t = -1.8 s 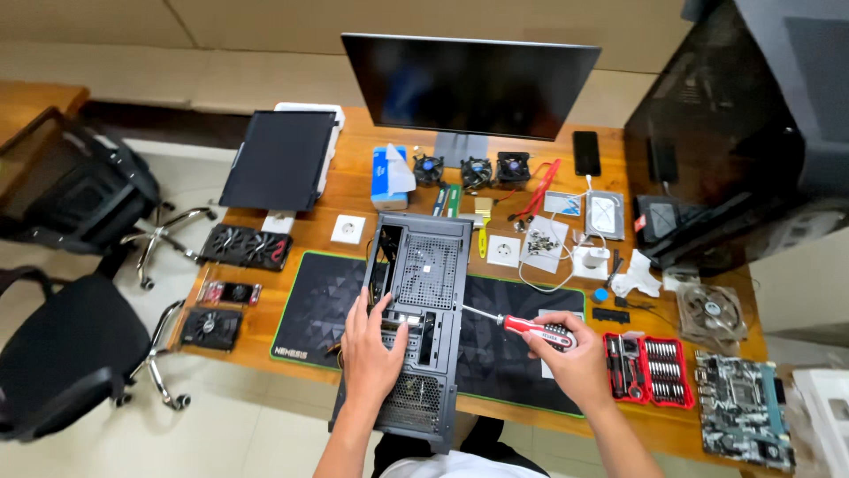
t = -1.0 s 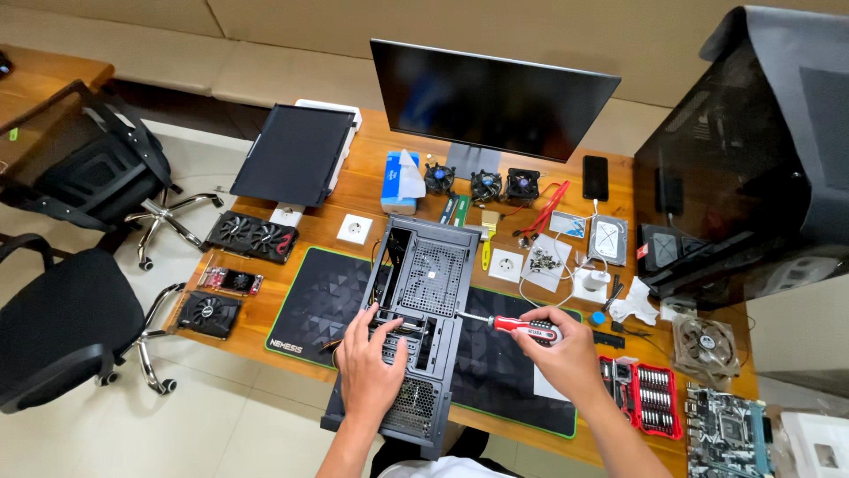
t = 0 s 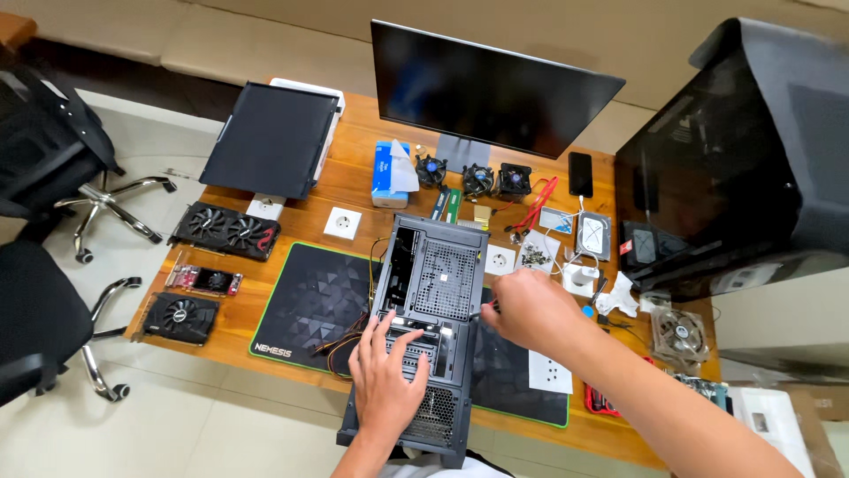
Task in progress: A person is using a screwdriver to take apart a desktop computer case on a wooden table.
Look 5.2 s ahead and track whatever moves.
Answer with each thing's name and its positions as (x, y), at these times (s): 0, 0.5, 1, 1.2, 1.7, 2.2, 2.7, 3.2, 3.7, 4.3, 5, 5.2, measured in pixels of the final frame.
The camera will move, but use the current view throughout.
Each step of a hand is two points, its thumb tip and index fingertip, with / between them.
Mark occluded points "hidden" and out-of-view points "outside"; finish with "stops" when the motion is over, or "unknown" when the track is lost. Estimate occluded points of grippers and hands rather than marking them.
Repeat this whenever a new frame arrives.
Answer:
right hand: (488, 307)/(511, 313) (490, 312)/(497, 313) (487, 322)/(490, 317) (484, 324)/(491, 320) (485, 311)/(513, 317) (488, 324)/(490, 320) (482, 308)/(514, 320) (490, 316)/(499, 325) (474, 307)/(512, 314) (478, 317)/(492, 321) (467, 296)/(489, 309) (467, 308)/(490, 309)

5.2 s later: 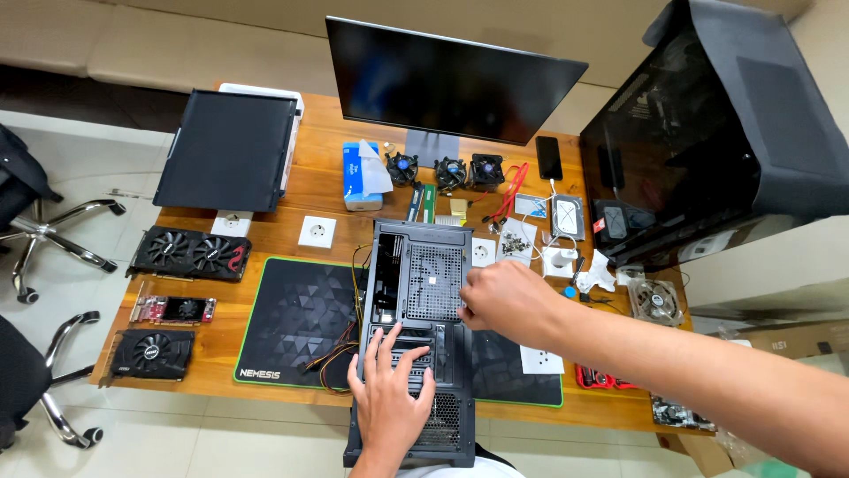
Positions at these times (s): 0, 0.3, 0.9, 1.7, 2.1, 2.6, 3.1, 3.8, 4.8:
right hand: (464, 308)/(486, 306) (462, 321)/(493, 313) (476, 303)/(502, 307) (489, 311)/(497, 315) (488, 321)/(492, 323) (479, 303)/(509, 306) (484, 313)/(497, 312) (502, 303)/(490, 311) (481, 308)/(511, 314)

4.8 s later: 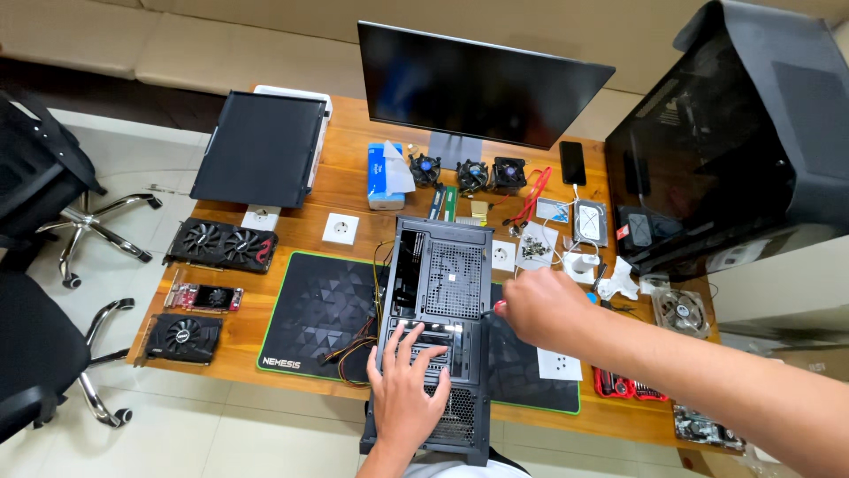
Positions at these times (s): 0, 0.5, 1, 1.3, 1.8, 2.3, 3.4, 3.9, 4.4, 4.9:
right hand: (498, 306)/(528, 313) (511, 308)/(511, 310) (499, 306)/(531, 315) (507, 317)/(520, 316) (493, 295)/(528, 306) (522, 302)/(495, 311) (498, 318)/(489, 307) (498, 293)/(507, 293) (475, 304)/(492, 303) (529, 314)/(482, 293)

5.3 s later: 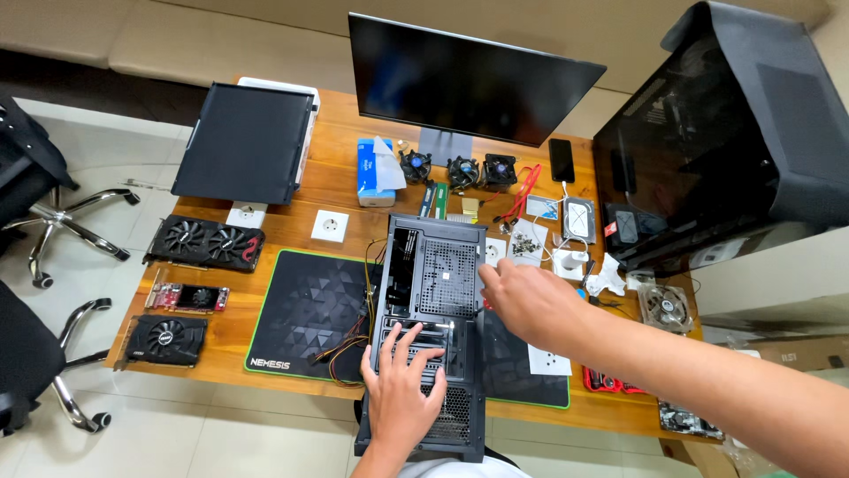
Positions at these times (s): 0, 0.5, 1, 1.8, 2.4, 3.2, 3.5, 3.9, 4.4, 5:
red and white handled screwdriver: (487, 303) (482, 313) (495, 304) (537, 329) (457, 375) (429, 373) stops
small black screw: hidden hidden hidden hidden hidden hidden hidden (472, 314) (429, 309) (414, 310)
left hand: (440, 371)/(442, 357) (440, 371)/(442, 357) (440, 371)/(442, 355) (439, 372)/(442, 356) (450, 375)/(455, 359) (419, 363)/(430, 368) (422, 361)/(431, 370) stops
right hand: (483, 293)/(499, 291) (477, 329)/(494, 304) (516, 306)/(503, 300) (567, 335)/(556, 315) (485, 379)/(477, 373) (479, 332)/(482, 321) (471, 318)/(473, 306) (474, 314)/(474, 312) (428, 310)/(428, 307) (416, 309)/(417, 313)

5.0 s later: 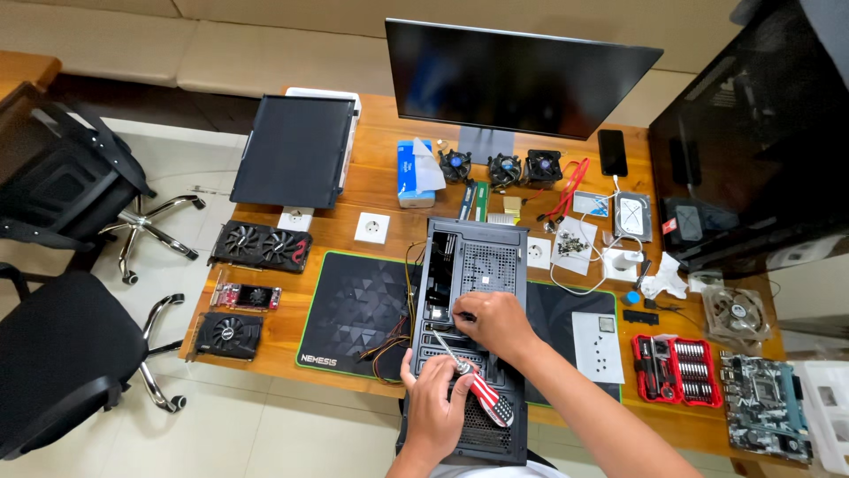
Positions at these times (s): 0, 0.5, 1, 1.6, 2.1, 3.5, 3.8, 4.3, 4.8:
red and white handled screwdriver: (475, 380) (475, 381) (477, 382) (473, 380) (470, 384) (467, 379) (467, 374) (545, 376) (561, 346)
small black screw: (455, 315) (454, 315) (449, 297) (583, 307) (592, 361) hidden hidden hidden hidden
left hand: (467, 372)/(471, 377) (469, 373)/(465, 381) (471, 373)/(472, 375) (469, 374)/(475, 376) (462, 375)/(468, 376) (462, 372)/(465, 374) (457, 369)/(465, 372) (538, 366)/(541, 357) (559, 352)/(550, 339)
right hand: (457, 313)/(459, 318) (459, 318)/(460, 320) (452, 301)/(450, 301) (585, 305)/(594, 302) (587, 363)/(595, 359) (604, 339)/(604, 330) (584, 374)/(583, 370) (569, 402)/(551, 373) (563, 367)/(558, 345)

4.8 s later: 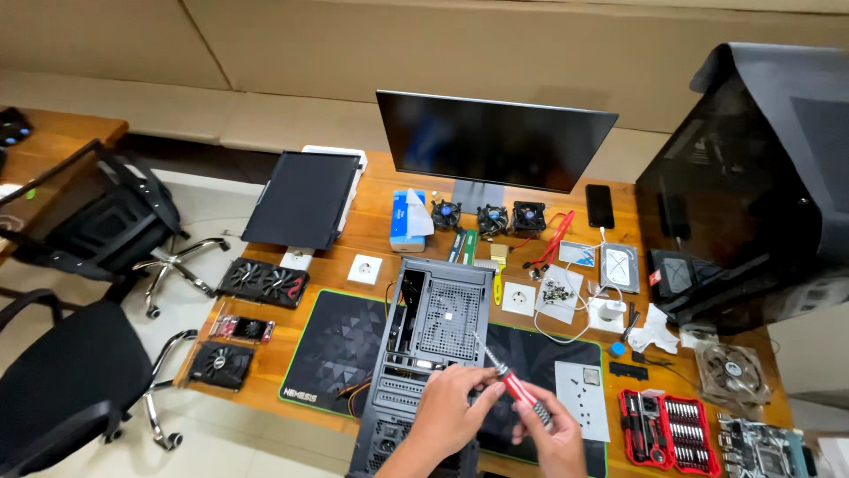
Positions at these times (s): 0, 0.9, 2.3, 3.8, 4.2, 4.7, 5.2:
red and white handled screwdriver: (512, 382) (509, 320) (489, 284) stops
left hand: (502, 385)/(500, 374) (430, 345)/(442, 342) (428, 345)/(437, 340) stops
right hand: (517, 406)/(516, 384) (512, 329)/(517, 324) (488, 283)/(509, 288) (499, 281)/(516, 281) (486, 271)/(519, 284) (502, 281)/(521, 283) (489, 275)/(521, 285)

